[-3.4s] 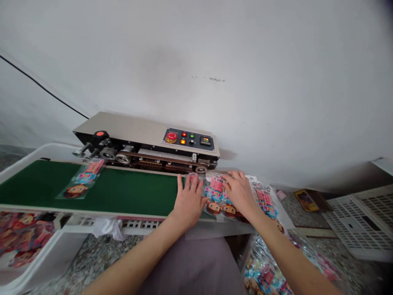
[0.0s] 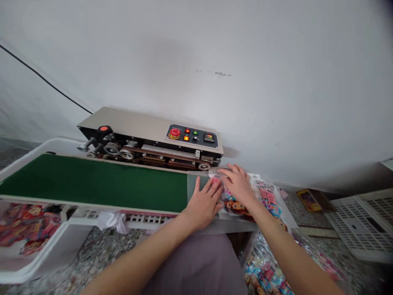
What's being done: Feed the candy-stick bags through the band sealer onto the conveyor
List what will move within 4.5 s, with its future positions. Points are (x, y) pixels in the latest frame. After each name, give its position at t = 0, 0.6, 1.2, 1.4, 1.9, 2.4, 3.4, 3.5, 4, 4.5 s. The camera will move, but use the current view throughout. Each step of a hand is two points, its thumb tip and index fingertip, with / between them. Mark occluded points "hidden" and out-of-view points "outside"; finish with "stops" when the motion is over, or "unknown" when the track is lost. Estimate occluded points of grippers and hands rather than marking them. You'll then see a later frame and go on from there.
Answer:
candy-stick bag with cartoon girl: (216, 192) (186, 188) (114, 178) (114, 178) hidden hidden hidden hidden hidden hidden
candy-stick bag with cartoon girl: hidden (220, 193) (199, 189) (176, 185) (176, 185) (176, 185) hidden hidden hidden hidden
candy-stick bag with cartoon girl: hidden hidden (225, 192) (229, 193) (224, 193) (220, 190) (214, 192) (213, 192) (210, 193) (193, 188)
left hand: (224, 204)/(225, 187) (208, 193)/(205, 180) (207, 197)/(206, 183) (215, 197)/(217, 184) (219, 197)/(221, 182) (218, 197)/(221, 181) (213, 197)/(219, 179) (213, 196)/(218, 179) (210, 201)/(217, 182) (197, 192)/(203, 176)
right hand: (226, 176)/(219, 172) (220, 182)/(222, 173) (221, 186)/(224, 175) (226, 188)/(226, 177) (224, 194)/(222, 181) (227, 178)/(218, 174) (231, 192)/(228, 183) (230, 191)/(226, 182) (226, 193)/(222, 183) (220, 189)/(215, 179)

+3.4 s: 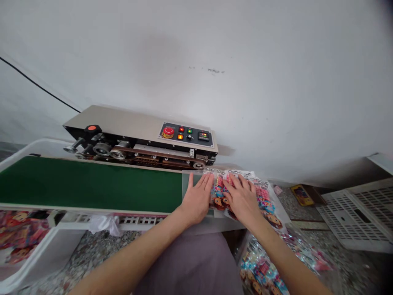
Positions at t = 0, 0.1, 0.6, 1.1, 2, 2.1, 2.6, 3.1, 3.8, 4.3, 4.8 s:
candy-stick bag with cartoon girl: (208, 192) (207, 192) (204, 193) (188, 188) (49, 178) (49, 178) hidden hidden hidden hidden hidden
candy-stick bag with cartoon girl: hidden hidden hidden (212, 193) (207, 193) (206, 193) (204, 194) (171, 185) (80, 176) hidden hidden
candy-stick bag with cartoon girl: hidden hidden hidden hidden (220, 192) (218, 193) (218, 193) (211, 193) (166, 185) stops
candy-stick bag with cartoon girl: hidden hidden hidden hidden hidden hidden hidden hidden (218, 200) (206, 191) (165, 184)
left hand: (209, 196)/(215, 178) (209, 196)/(213, 178) (206, 200)/(213, 181) (193, 192)/(199, 176) (218, 198)/(217, 183) (217, 197)/(215, 181) (208, 200)/(217, 185) (200, 192)/(205, 178) (215, 204)/(217, 189) (216, 200)/(217, 185) (208, 198)/(211, 186)
right hand: (227, 191)/(224, 182) (226, 190)/(222, 181) (222, 192)/(218, 182) (215, 188)/(211, 178) (227, 180)/(219, 168) (226, 186)/(222, 176) (222, 192)/(219, 180) (216, 192)/(213, 180) (220, 187)/(221, 176) (223, 195)/(224, 182) (221, 190)/(221, 179)

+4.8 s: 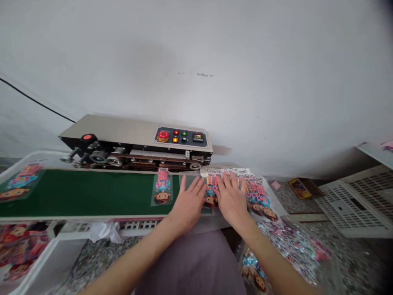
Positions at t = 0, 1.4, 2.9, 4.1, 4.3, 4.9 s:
candy-stick bag with cartoon girl: (211, 192) (101, 186) hidden hidden hidden hidden
candy-stick bag with cartoon girl: hidden (213, 191) (39, 188) hidden hidden hidden
candy-stick bag with cartoon girl: hidden (228, 194) (167, 187) hidden hidden hidden
candy-stick bag with cartoon girl: hidden hidden (208, 192) (88, 185) (88, 185) hidden
candy-stick bag with cartoon girl: hidden hidden hidden (183, 188) (157, 188) hidden
candy-stick bag with cartoon girl: hidden hidden hidden (211, 191) (209, 192) (74, 188)
left hand: (205, 197)/(207, 185) (223, 201)/(223, 186) (209, 196)/(212, 184) (204, 193)/(203, 181) (220, 200)/(221, 186) (201, 193)/(201, 181)
right hand: (218, 188)/(217, 178) (233, 189)/(231, 180) (220, 188)/(221, 178) (220, 188)/(221, 179) (248, 192)/(249, 181) (213, 187)/(217, 176)

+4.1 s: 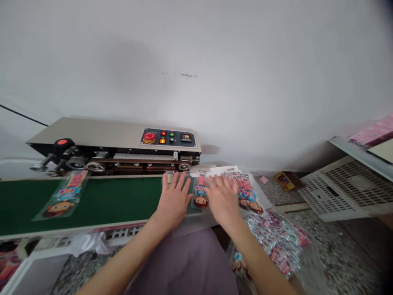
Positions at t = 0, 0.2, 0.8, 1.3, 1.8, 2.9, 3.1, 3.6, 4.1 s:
candy-stick bag with cartoon girl: (173, 189) (145, 191) hidden hidden hidden hidden hidden hidden hidden
candy-stick bag with cartoon girl: (200, 191) (198, 191) (48, 199) hidden hidden hidden hidden hidden hidden
candy-stick bag with cartoon girl: hidden hidden (172, 190) (98, 196) (98, 196) hidden hidden hidden hidden
left hand: (194, 193)/(193, 181) (209, 198)/(210, 184) (191, 193)/(190, 181) (206, 199)/(211, 183) (196, 196)/(201, 178) (195, 200)/(194, 185) (196, 197)/(195, 182) (202, 200)/(201, 184) (201, 197)/(199, 183)
right hand: (210, 187)/(211, 178) (236, 189)/(237, 178) (203, 186)/(207, 175) (224, 191)/(230, 178) (206, 191)/(204, 180) (207, 186)/(205, 179) (204, 180)/(201, 174) (200, 173)/(193, 172) (208, 212)/(199, 205)

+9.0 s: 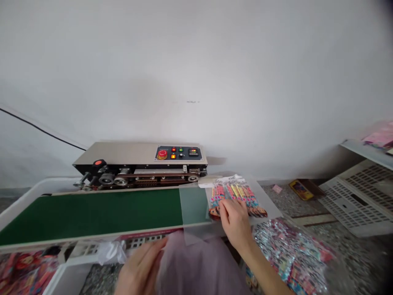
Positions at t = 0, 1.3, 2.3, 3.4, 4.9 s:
candy-stick bag with cartoon girl: (216, 201) (207, 202) (164, 201) hidden hidden
right hand: (221, 201)/(217, 205) (211, 183)/(205, 185) (216, 193)/(211, 185) (220, 188)/(215, 183) (205, 194)/(203, 186)

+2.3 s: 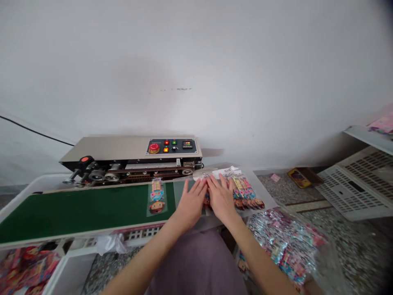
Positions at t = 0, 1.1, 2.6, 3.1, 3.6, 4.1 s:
candy-stick bag with cartoon girl: hidden hidden (180, 194) (122, 202) (122, 202) hidden
candy-stick bag with cartoon girl: hidden hidden (201, 193) (201, 195) (171, 195) (109, 202)
left hand: (198, 199)/(206, 185) (205, 203)/(207, 185) (178, 199)/(183, 184) (207, 203)/(209, 188) (175, 201)/(178, 188) (203, 203)/(208, 189)
right hand: (210, 188)/(206, 179) (215, 183)/(210, 177) (200, 189)/(198, 180) (227, 190)/(230, 180) (205, 189)/(208, 179) (210, 188)/(212, 179)

